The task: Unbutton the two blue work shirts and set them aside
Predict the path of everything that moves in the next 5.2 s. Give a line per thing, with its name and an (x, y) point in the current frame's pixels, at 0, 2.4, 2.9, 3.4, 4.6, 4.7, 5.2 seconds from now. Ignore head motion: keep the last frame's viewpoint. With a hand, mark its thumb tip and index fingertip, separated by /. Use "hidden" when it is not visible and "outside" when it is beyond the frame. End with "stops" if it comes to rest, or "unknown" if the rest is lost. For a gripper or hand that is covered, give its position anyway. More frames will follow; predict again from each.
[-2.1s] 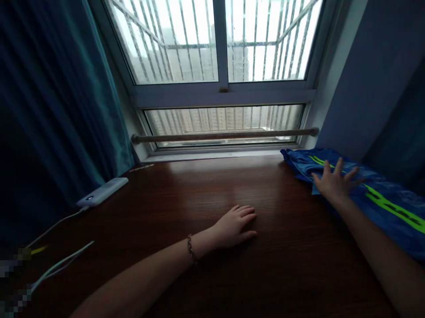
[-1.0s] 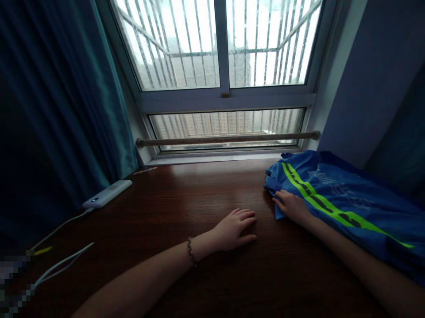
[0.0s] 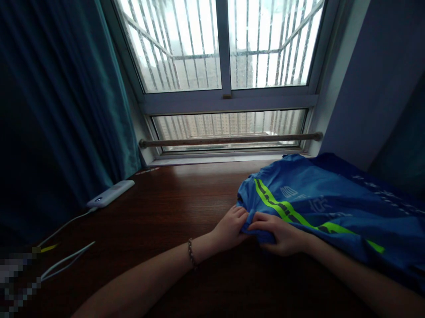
light blue work shirt: (322, 215) hidden (254, 245) (250, 243) (248, 242) (249, 241) (254, 238)

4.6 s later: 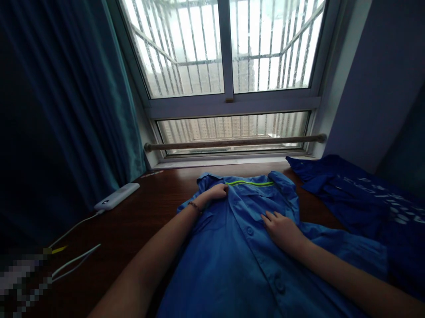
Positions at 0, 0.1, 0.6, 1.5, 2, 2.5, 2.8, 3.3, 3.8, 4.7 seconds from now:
light blue work shirt: (252, 246) (254, 244) (259, 242) (261, 247) stops
left hand: (227, 195)/(229, 194) (232, 188)/(232, 189) (240, 179)/(239, 180) (242, 182)/(239, 182) (242, 183)/(236, 182) (241, 183)/(236, 181) (241, 183)/(236, 181) (242, 183)/(237, 181) (242, 182)/(238, 181) (245, 183)/(241, 182)
right hand: (270, 224)/(261, 216) (272, 225)/(262, 217) (251, 184)/(251, 187) (247, 183)/(248, 184) (245, 186)/(245, 185) (244, 184)/(243, 184) (243, 184)/(241, 184) (242, 183)/(242, 184) (243, 182)/(244, 182) (245, 184)/(243, 180)

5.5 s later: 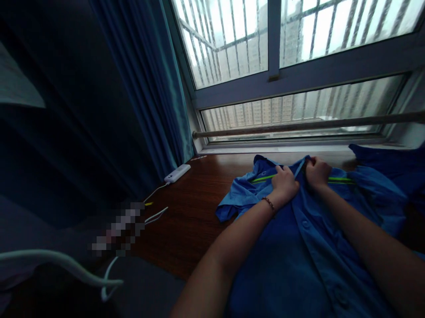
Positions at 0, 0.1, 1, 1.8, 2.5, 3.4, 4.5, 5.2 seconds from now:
left hand: (296, 180)/(288, 173) (294, 185)/(290, 185) (286, 176)/(284, 176) (287, 176)/(283, 176) (283, 170)/(285, 171) (294, 188)/(289, 187) (293, 186)/(285, 187) (298, 186)/(296, 185)
right hand: (309, 160)/(309, 160) (307, 159)/(307, 159) (287, 181)/(289, 179) (288, 178)/(287, 179) (290, 178)/(288, 174) (298, 176)/(294, 170) (294, 187)/(295, 189) (301, 184)/(298, 180)

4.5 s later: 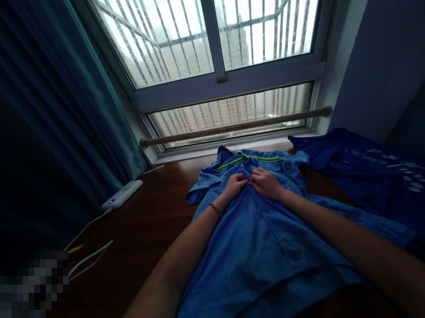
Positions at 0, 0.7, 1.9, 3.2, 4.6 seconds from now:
light blue work shirt: (262, 219) (262, 219) (254, 212) (255, 213) (250, 208)
left hand: (250, 181)/(244, 184) (254, 180)/(252, 180) (251, 188)/(249, 183) (255, 183)/(253, 182) (251, 186)/(250, 190)
right hand: (251, 182)/(253, 183) (257, 178)/(254, 175) (253, 191)/(251, 190) (265, 176)/(266, 176) (253, 191)/(253, 194)

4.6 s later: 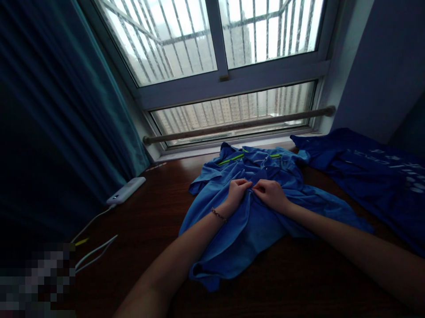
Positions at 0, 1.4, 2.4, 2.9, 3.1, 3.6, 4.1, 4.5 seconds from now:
light blue work shirt: (251, 205) (248, 204) (186, 186) (167, 180) (166, 180) (163, 181) stops
dark blue work shirt: (367, 172) (367, 172) (367, 172) (367, 172) (367, 172) (367, 172) (367, 172) (393, 183)
right hand: (254, 189)/(254, 192) (260, 187)/(255, 179) (242, 206)/(235, 194) (242, 224)/(236, 213) (242, 229)/(237, 219) (241, 228)/(234, 219) (250, 214)/(245, 213) (308, 158)/(311, 156)

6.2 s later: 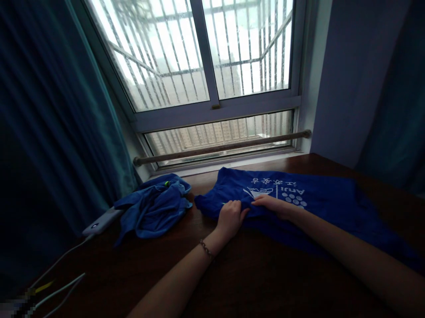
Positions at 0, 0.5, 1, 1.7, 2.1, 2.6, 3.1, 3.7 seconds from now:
dark blue work shirt: (296, 208) (259, 243) (252, 249) (259, 241) (265, 232) (261, 231) (257, 230) (263, 225)
left hand: (247, 209)/(242, 209) (236, 212)/(243, 213) (224, 215)/(230, 200) (239, 211)/(238, 203) (232, 201)/(234, 197) unknown
right hand: (251, 204)/(252, 209) (295, 238)/(257, 209) (284, 242)/(262, 239) (269, 203)/(268, 198) (278, 185)/(274, 170) (266, 178)/(265, 177) (266, 196)/(257, 181) (283, 162)/(280, 150)

